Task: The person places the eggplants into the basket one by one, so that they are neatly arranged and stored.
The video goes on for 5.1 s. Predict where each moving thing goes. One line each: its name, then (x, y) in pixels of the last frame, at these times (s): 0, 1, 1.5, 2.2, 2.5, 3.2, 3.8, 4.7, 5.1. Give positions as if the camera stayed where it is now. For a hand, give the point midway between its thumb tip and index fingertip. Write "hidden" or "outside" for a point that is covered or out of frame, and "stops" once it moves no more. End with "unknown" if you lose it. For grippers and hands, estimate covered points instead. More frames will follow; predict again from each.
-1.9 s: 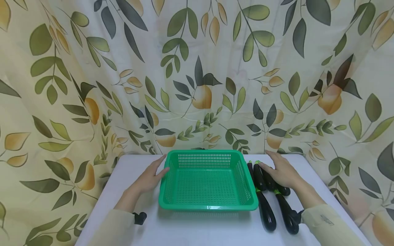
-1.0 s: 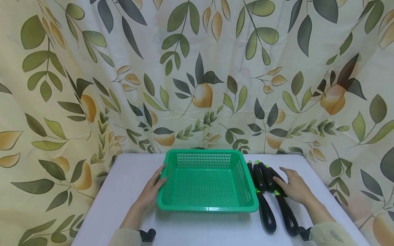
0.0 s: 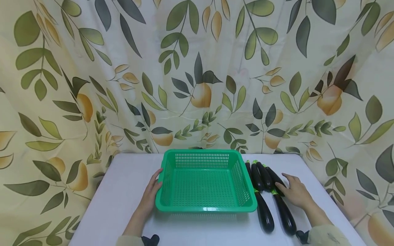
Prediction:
dark purple eggplant: (275, 180) (275, 176) (276, 170) (267, 164) (264, 163) (249, 162) (231, 166) (207, 172) (199, 173)
right hand: (286, 178) (284, 179) (284, 172) (274, 165) (271, 163) (256, 161) (236, 166) (212, 173) (205, 173)

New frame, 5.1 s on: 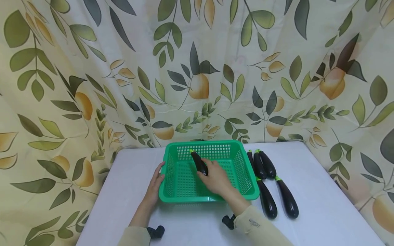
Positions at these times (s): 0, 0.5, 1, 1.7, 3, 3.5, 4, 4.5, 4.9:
dark purple eggplant: (199, 165) (194, 171) (188, 178) (184, 178) stops
right hand: (206, 165) (200, 170) (197, 172) (200, 169) (222, 158) (239, 150) (256, 147) (269, 152) (274, 156)

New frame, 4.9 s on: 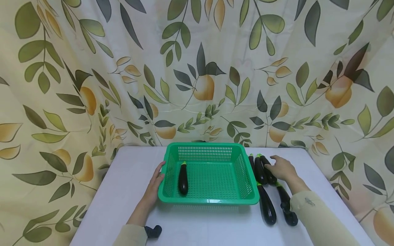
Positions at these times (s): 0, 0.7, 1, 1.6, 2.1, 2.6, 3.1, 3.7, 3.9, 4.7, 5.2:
dark purple eggplant: (270, 172) (269, 169) (268, 168) (268, 165) (271, 165) (273, 162) (268, 158) (256, 156) (250, 156) (231, 162) (222, 167)
right hand: (276, 161) (276, 164) (276, 163) (278, 161) (281, 160) (281, 157) (274, 152) (262, 151) (257, 151) (236, 156) (228, 160)

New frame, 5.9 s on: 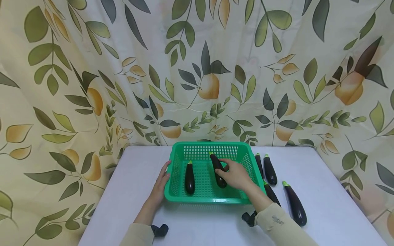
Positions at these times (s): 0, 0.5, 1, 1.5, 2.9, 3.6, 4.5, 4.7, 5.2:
dark purple eggplant: (219, 171) (211, 173) (207, 175) (199, 178) stops
right hand: (224, 164) (218, 167) (212, 168) (211, 170) (216, 167) (234, 158) (259, 153) (264, 153) (272, 157)

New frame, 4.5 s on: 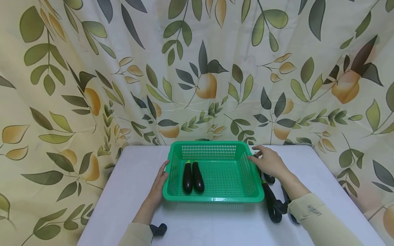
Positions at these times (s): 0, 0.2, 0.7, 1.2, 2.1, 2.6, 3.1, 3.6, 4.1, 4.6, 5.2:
dark purple eggplant: (270, 178) (270, 178) (270, 178) (270, 178) (265, 169) (266, 169) (269, 168) (269, 164) (266, 161) (259, 158) (249, 157)
right hand: (257, 152) (261, 152) (269, 156) (273, 162) (273, 165) (273, 165) (276, 164) (275, 160) (271, 157) (263, 154) (253, 155)

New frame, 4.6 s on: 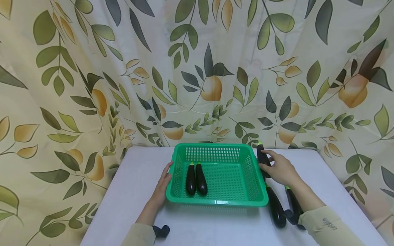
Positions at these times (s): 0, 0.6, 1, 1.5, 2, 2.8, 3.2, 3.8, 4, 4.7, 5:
dark purple eggplant: (263, 161) (254, 160) (245, 163) (236, 167) (229, 168) (220, 171) (209, 179) stops
right hand: (267, 157) (257, 158) (249, 161) (239, 164) (234, 167) (224, 170) (223, 172) (223, 174) (224, 173) (231, 169) (237, 167)

